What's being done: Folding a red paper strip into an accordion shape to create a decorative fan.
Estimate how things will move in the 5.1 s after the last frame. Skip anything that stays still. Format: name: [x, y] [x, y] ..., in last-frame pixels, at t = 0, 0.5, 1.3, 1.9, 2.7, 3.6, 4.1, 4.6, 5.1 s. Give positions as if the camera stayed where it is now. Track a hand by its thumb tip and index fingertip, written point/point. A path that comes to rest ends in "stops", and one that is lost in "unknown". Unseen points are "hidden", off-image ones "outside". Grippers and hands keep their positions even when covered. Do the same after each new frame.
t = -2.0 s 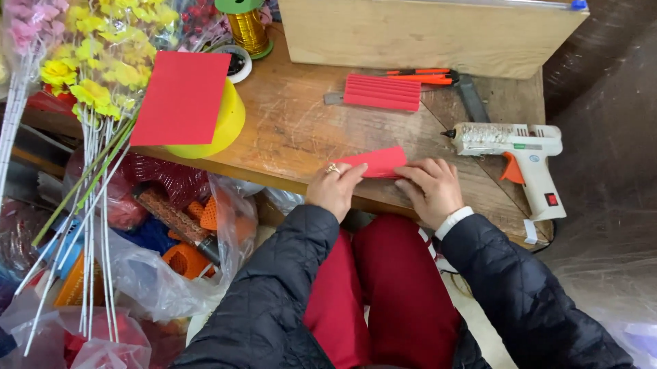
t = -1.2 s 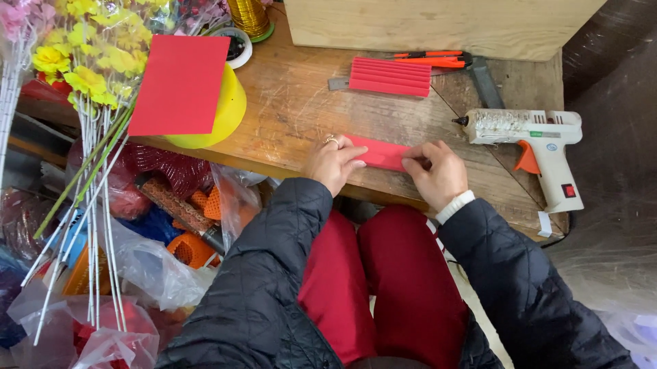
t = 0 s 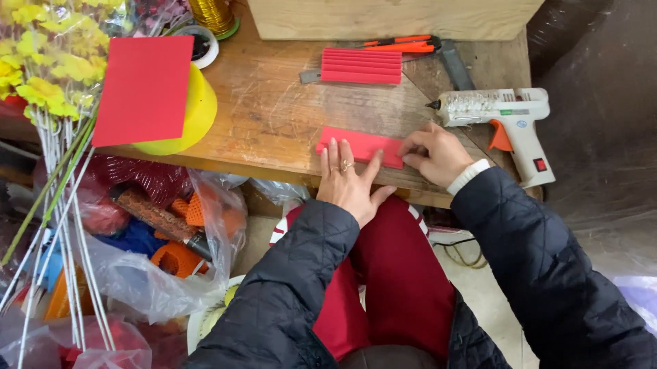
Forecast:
red accordion-folded paper: [360, 148] [363, 150] [363, 151] [362, 149] [365, 151] [362, 148] [363, 150] [334, 169] [330, 183]
left hand: [395, 190]/[381, 149] [390, 198]/[381, 154] [401, 205]/[388, 159] [399, 209]/[387, 158] [350, 196]/[334, 146] [340, 199]/[327, 147] [341, 194]/[326, 145] [331, 175]/[319, 180] [336, 173]/[316, 177]
right hand: [406, 160]/[402, 152] [409, 162]/[396, 155] [419, 163]/[398, 159] [399, 184]/[390, 163] [397, 189]/[392, 165] [334, 184]/[333, 156] [400, 187]/[389, 164] [376, 217]/[364, 197] [361, 217]/[351, 195]

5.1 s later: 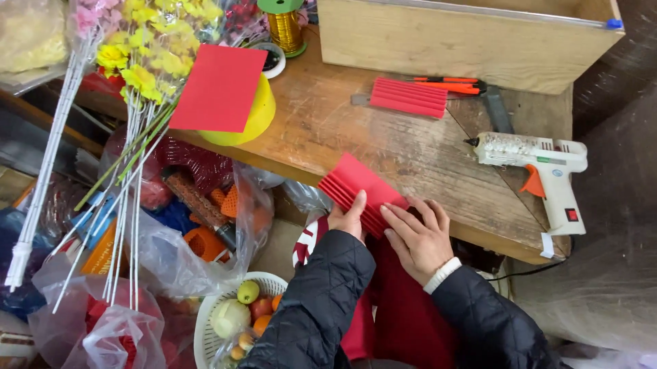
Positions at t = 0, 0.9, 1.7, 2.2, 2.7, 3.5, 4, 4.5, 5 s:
red accordion-folded paper: [362, 195] [425, 200] [404, 173] stops
left hand: [369, 186]/[349, 189] [404, 206]/[402, 192] [385, 179]/[392, 171] [385, 176]/[388, 170] [384, 176]/[390, 169] [386, 182]/[389, 174] [417, 212]/[404, 173] [427, 226]/[412, 175] [425, 228]/[415, 178]
right hand: [386, 230]/[381, 208] [433, 205]/[437, 184] [426, 187]/[427, 171] [429, 182]/[435, 171] [428, 190]/[432, 174] [428, 186]/[428, 173] [441, 194]/[436, 177] [442, 198]/[440, 177] [429, 199]/[430, 171]

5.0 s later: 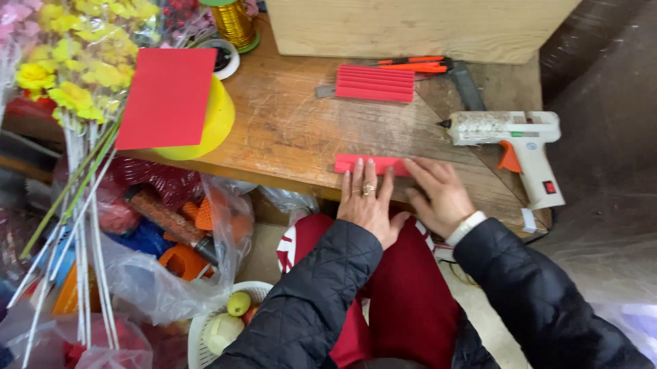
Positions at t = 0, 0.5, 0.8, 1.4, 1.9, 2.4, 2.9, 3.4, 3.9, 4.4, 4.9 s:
red accordion-folded paper: [379, 165] [378, 166] [379, 166] [376, 166] [351, 186] [365, 178] [389, 172] [382, 175] stops
left hand: [407, 220]/[391, 169] [401, 221]/[391, 172] [404, 218]/[393, 169] [349, 210]/[332, 158] [350, 189]/[327, 192] [366, 185]/[369, 170] [371, 179]/[377, 171] [371, 177]/[375, 170] [372, 173]/[373, 163] [374, 174]/[375, 167] [368, 177]/[372, 165]
right hand: [408, 189]/[405, 161] [400, 194]/[399, 168] [416, 194]/[414, 169] [415, 196]/[413, 169] [394, 205]/[387, 183] [381, 204]/[380, 172] [404, 181]/[401, 171] [397, 179]/[397, 174] [398, 170]/[398, 162] [399, 172]/[400, 165] [399, 179]/[398, 171]

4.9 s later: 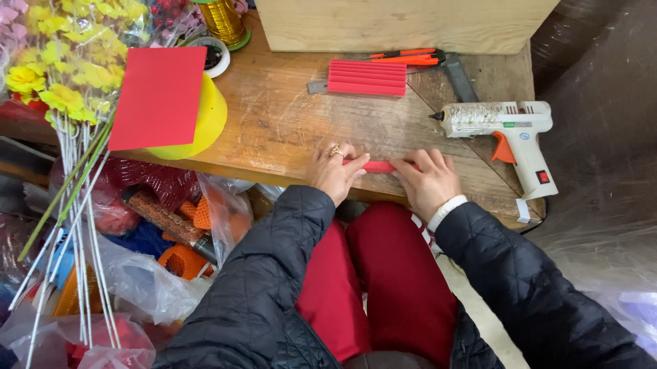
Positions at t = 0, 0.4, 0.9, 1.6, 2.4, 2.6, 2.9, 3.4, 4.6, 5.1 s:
red accordion-folded paper: [377, 166] [375, 167] [378, 185] [392, 232] [402, 245] [400, 249] [398, 261] [381, 226] [372, 241] [372, 39]
left hand: [364, 172]/[367, 160] [363, 171]/[363, 163] [365, 168]/[352, 114] [376, 197]/[375, 176] [386, 213]/[396, 193] [405, 211]/[398, 202] [395, 199]/[393, 200] [375, 172]/[371, 173] [365, 177]/[364, 203] [343, 223]/[351, 240]
right hand: [394, 172]/[393, 164] [397, 173]/[396, 167] [392, 191]/[384, 187] [400, 200]/[381, 217] [406, 220]/[391, 231] [401, 223]/[388, 237] [394, 240]/[392, 240] [392, 288]/[405, 285] [388, 305]/[416, 306] [397, 80]/[430, 17]

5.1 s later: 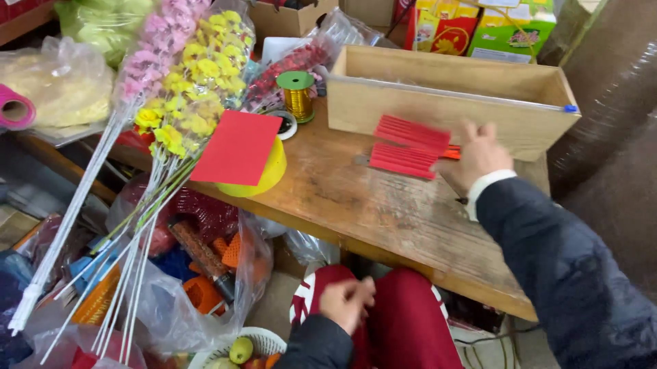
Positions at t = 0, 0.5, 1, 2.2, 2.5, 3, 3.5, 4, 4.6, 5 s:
red accordion-folded paper: [413, 134] [402, 153] stops
flat red paper sheet: [237, 148] [237, 148] [240, 148] [400, 207] [402, 207] [402, 204] [402, 202] [399, 203] stops
left hand: [369, 280]/[374, 298] [369, 288]/[363, 302] [375, 283]/[372, 285] [382, 248]/[378, 221] [388, 244]/[388, 237] [387, 239]/[386, 240] [421, 276]/[408, 238] [416, 283]/[398, 233] stops
right hand: [432, 168]/[462, 127] [283, 199]/[295, 196] [258, 178]/[257, 174] [428, 248]/[424, 239] [433, 247]/[429, 237] [395, 272]/[407, 240] [394, 276]/[402, 238] [396, 280]/[405, 238] [398, 281]/[404, 239] [404, 286]/[420, 242]

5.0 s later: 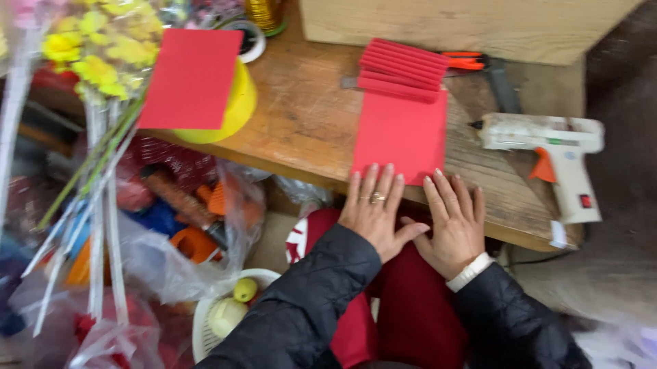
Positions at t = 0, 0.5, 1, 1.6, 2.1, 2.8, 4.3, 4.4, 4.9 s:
flat red paper sheet: [400, 137] [403, 135] [404, 135] [402, 137] [400, 137] [401, 136] [363, 140] [366, 159] [387, 138]
left hand: [427, 231]/[401, 176] [428, 233]/[410, 177] [416, 221]/[411, 179] [419, 225]/[409, 180] [430, 228]/[414, 177] [381, 217]/[349, 170] [403, 164]/[416, 162] [397, 178]/[407, 175] [368, 177]/[381, 170]
right hand: [409, 228]/[427, 178] [421, 225]/[443, 190] [417, 221]/[417, 181] [426, 225]/[442, 187] [429, 228]/[419, 181] [432, 227]/[431, 181] [414, 188]/[403, 172] [417, 200]/[404, 184] [426, 186]/[424, 178]

